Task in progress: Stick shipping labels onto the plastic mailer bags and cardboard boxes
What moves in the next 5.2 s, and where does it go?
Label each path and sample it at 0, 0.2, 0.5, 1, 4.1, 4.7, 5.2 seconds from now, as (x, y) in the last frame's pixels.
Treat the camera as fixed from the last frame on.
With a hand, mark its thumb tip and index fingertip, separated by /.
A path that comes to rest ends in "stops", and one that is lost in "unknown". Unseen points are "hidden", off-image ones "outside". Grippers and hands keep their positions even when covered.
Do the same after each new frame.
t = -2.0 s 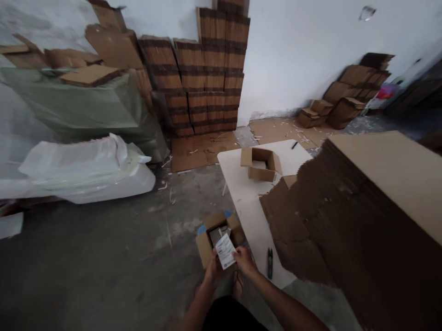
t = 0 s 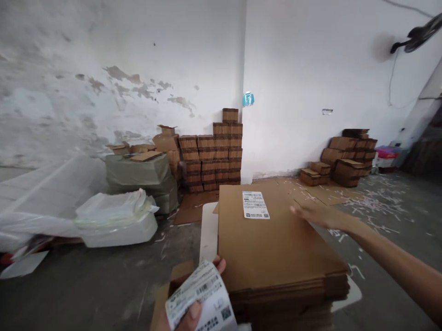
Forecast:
strip of shipping labels: hidden hidden hidden (282, 275) (235, 240) (237, 302) (233, 248)
flat cardboard box: hidden (291, 233) (308, 248) (374, 301) (374, 301) (374, 301) hidden
flat cardboard box: hidden (227, 222) (227, 222) (227, 222) (227, 222) (291, 244) (359, 295)
white shipping label: hidden (271, 193) (291, 204) (431, 278) hidden hidden hidden
white shipping label: hidden hidden hidden hidden (247, 247) (264, 213) (338, 266)

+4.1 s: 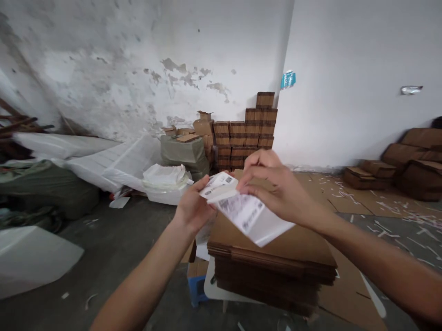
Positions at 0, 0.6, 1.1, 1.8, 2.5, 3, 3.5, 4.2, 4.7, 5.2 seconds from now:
strip of shipping labels: (231, 200) (227, 243) (228, 205) (231, 236) (228, 234) (227, 232) (220, 206) (216, 215) (222, 215) (229, 217)
flat cardboard box: (280, 234) (290, 224) (349, 284) (349, 284) (349, 284) hidden hidden hidden hidden hidden
flat cardboard box: hidden hidden (278, 223) (278, 223) (278, 223) (303, 229) (348, 283) (348, 283) (348, 283) hidden
flat cardboard box: hidden hidden hidden hidden hidden (277, 223) (277, 223) (277, 223) (284, 225) (354, 275)
white shipping label: (242, 210) (273, 194) (338, 257) hidden hidden hidden hidden hidden hidden hidden
white shipping label: hidden hidden (224, 195) (229, 230) (257, 184) (284, 189) (332, 267) (332, 267) hidden hidden
white shipping label: hidden hidden hidden hidden hidden hidden (215, 183) (222, 159) (273, 196) (345, 271)
left hand: (202, 177)/(217, 172) (235, 221)/(240, 216) (240, 198)/(239, 186) (210, 194)/(220, 190) unknown
right hand: (249, 175)/(247, 180) (301, 204)/(302, 206) (344, 201)/(338, 190) (240, 202)/(236, 207) (255, 170)/(259, 169) (330, 200)/(327, 203) (324, 188)/(316, 177) (261, 156)/(261, 162) (302, 208)/(302, 211) unknown

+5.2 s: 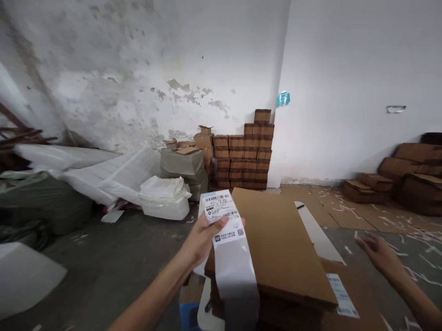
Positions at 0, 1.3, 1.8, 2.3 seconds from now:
strip of shipping labels: (227, 234) (240, 256) (247, 239) (241, 243)
flat cardboard box: (276, 241) (297, 244) (361, 305) (361, 305)
white shipping label: (222, 216) (282, 210) (344, 275) hidden
white shipping label: hidden hidden (242, 226) (243, 242)
left hand: (233, 216)/(233, 208) (241, 229)/(245, 227) (257, 233)/(256, 223) (219, 209)/(230, 203)

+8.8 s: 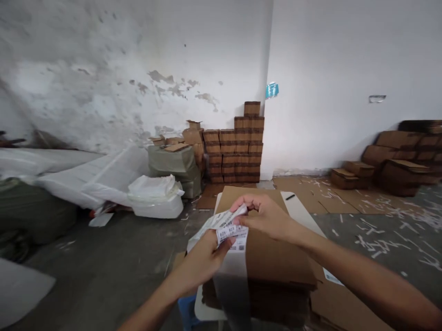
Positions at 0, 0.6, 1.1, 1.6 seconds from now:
strip of shipping labels: (228, 237) (202, 247) (211, 244) (223, 241)
flat cardboard box: (269, 244) (269, 244) (288, 259) (324, 288)
white shipping label: (232, 235) (241, 197) (268, 229) (309, 280)
left hand: (232, 233)/(234, 225) (181, 218)/(190, 216) unknown
right hand: (237, 220)/(234, 208) (243, 192)/(250, 188) unknown

